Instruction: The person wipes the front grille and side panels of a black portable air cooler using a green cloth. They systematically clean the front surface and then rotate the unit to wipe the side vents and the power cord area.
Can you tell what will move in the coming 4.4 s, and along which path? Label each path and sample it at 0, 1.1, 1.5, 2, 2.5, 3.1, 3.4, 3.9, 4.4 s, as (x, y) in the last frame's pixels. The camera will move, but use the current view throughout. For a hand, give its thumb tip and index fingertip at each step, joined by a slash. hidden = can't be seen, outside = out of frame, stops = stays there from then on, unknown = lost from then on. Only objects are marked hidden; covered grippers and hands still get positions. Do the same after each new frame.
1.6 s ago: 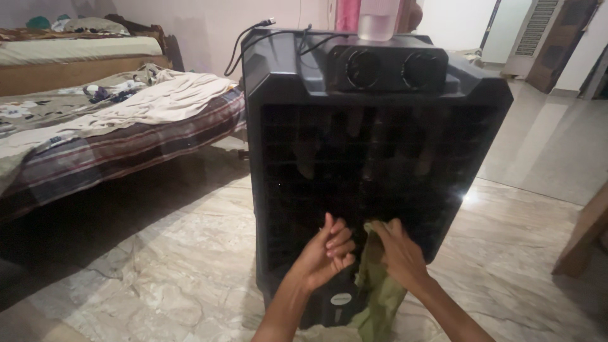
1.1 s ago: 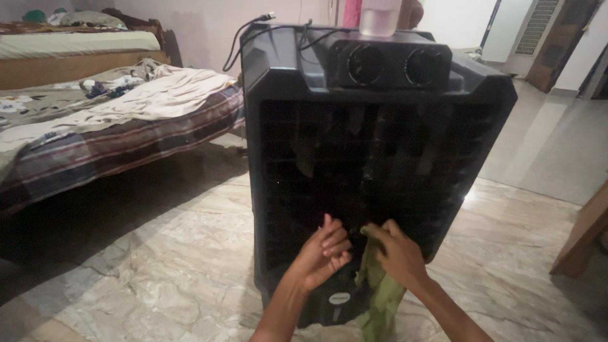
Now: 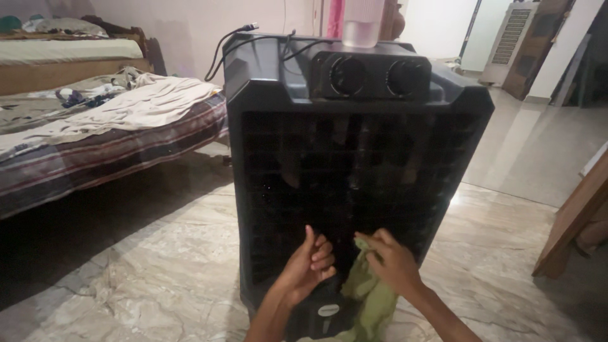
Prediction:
green cloth: (372, 293) (325, 271) (336, 270) (387, 265) (438, 228) (398, 243) stops
left hand: (307, 225)/(317, 248) (327, 286)/(327, 281) (331, 275)/(326, 271) (321, 230)/(322, 218) (315, 234)/(307, 195) (319, 233)/(310, 198) (320, 231)/(314, 198) (318, 231)/(312, 200) (315, 233)/(310, 198)
right hand: (370, 254)/(358, 233) (324, 268)/(332, 237) (344, 239)/(338, 223) (411, 227)/(423, 206) (413, 204)/(432, 173) (389, 203)/(405, 172) (394, 189)/(410, 173) (397, 196)/(398, 184) (402, 195)/(403, 178)

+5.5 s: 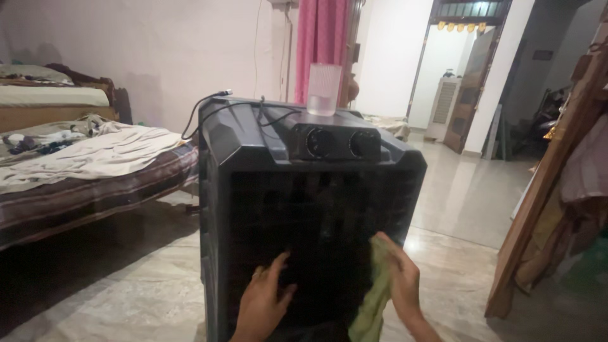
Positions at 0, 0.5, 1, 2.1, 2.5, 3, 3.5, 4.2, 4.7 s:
green cloth: (374, 293) (342, 296) (312, 315) (352, 300) (357, 288) (340, 297) (358, 292) (378, 293) (379, 290)
left hand: (293, 286)/(287, 247) (325, 276)/(325, 271) (275, 255)/(287, 257) (276, 263)/(280, 266) (285, 269)/(293, 266) (294, 266)/(298, 256) (299, 270)/(304, 264) (298, 263)/(304, 265) (292, 267)/(299, 265)
right hand: (387, 251)/(381, 234) (362, 249)/(348, 230) (327, 309)/(322, 278) (427, 241)/(408, 238) (419, 235)/(406, 228) (366, 248)/(361, 221) (372, 242)/(359, 219) (383, 231)/(366, 218) (382, 230)/(364, 222)

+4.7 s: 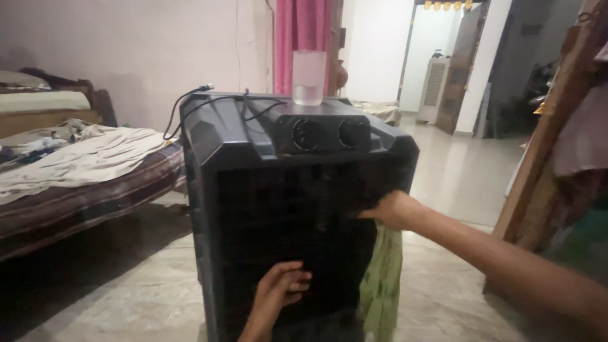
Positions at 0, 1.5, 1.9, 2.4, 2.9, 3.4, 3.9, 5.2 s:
green cloth: (382, 283) (369, 296) (372, 296) (367, 297) (365, 291) (361, 295) (358, 295) (389, 304)
left hand: (292, 268)/(299, 265) (279, 261)/(286, 258) (282, 263)/(290, 260) (283, 264)/(290, 262) (281, 266)/(288, 263) (281, 265)/(288, 260) (255, 281)/(234, 248) (330, 277)/(321, 262)
right hand: (381, 223)/(362, 216) (372, 250)/(352, 225) (379, 238)/(362, 214) (370, 245)/(351, 220) (368, 252)/(349, 228) (365, 247)/(349, 221) (362, 244)/(346, 215) (379, 271)/(365, 282)

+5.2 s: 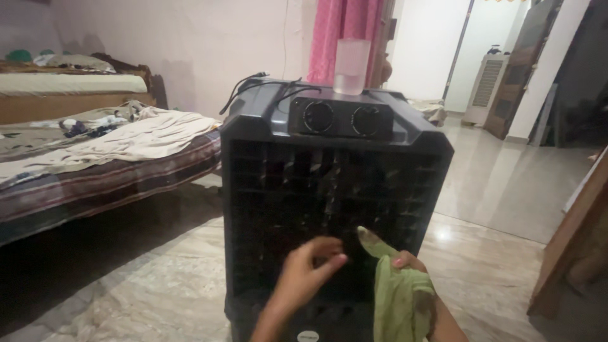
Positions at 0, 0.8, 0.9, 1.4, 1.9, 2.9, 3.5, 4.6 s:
green cloth: (401, 294) (321, 313) (308, 308) (305, 311) (317, 301) (313, 308) (311, 313) (371, 270)
left hand: (343, 258)/(337, 244) (318, 302)/(309, 295) (307, 271)/(304, 262) (308, 263)/(314, 258) (251, 271)/(251, 273) (284, 296)/(293, 261) (291, 306)/(290, 262) (297, 258)/(294, 243)
right hand: (395, 261)/(379, 270) (338, 289)/(335, 251) (331, 300)/(328, 262) outside/(326, 329) (391, 250)/(381, 249) (346, 302)/(341, 284) (316, 318)/(313, 292) (348, 261)/(353, 229)

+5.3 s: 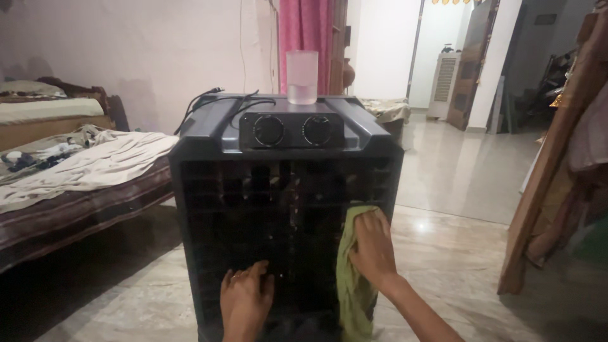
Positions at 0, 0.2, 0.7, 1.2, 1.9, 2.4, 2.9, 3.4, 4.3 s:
green cloth: (353, 271) (355, 271) (349, 276) (348, 269) (349, 275) (347, 279) (350, 277) (346, 281) (352, 280)
right hand: (355, 247)/(355, 223) (347, 247)/(352, 222) (349, 239)/(351, 213) (339, 234)/(350, 206) (340, 230)/(351, 207) (337, 223)/(346, 218) (340, 221)/(347, 223) (341, 226)/(346, 220) (368, 228)/(359, 227)

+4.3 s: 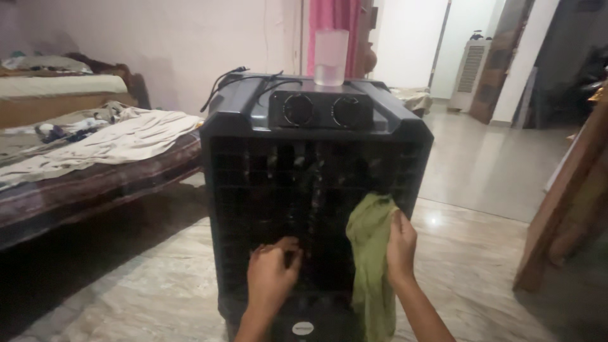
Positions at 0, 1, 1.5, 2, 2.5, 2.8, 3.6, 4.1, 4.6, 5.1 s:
green cloth: (372, 261) (298, 304) (315, 303) (365, 297) (371, 292) (363, 306) (383, 284) (345, 275) (327, 271) (378, 236)
black portable air cooler: (313, 205) (313, 205) (313, 205) (313, 205) (313, 205) (313, 205) (318, 198) (288, 213) (303, 197) (301, 195)
left hand: (298, 250)/(294, 241) (297, 237)/(292, 251) (311, 259)/(302, 267) (339, 299)/(338, 273) (340, 297)/(342, 295) (313, 266)/(318, 270) (259, 258)/(225, 227) (229, 234)/(202, 220) (316, 218)/(273, 204) (291, 234)/(255, 215)
right hand: (391, 212)/(381, 211) (320, 266)/(314, 265) (338, 246)/(330, 251) (364, 226)/(355, 228) (386, 218)/(376, 223) (371, 247)/(383, 229) (393, 229)/(415, 206) (339, 277)/(352, 247) (354, 251)/(339, 251) (391, 224)/(386, 215)

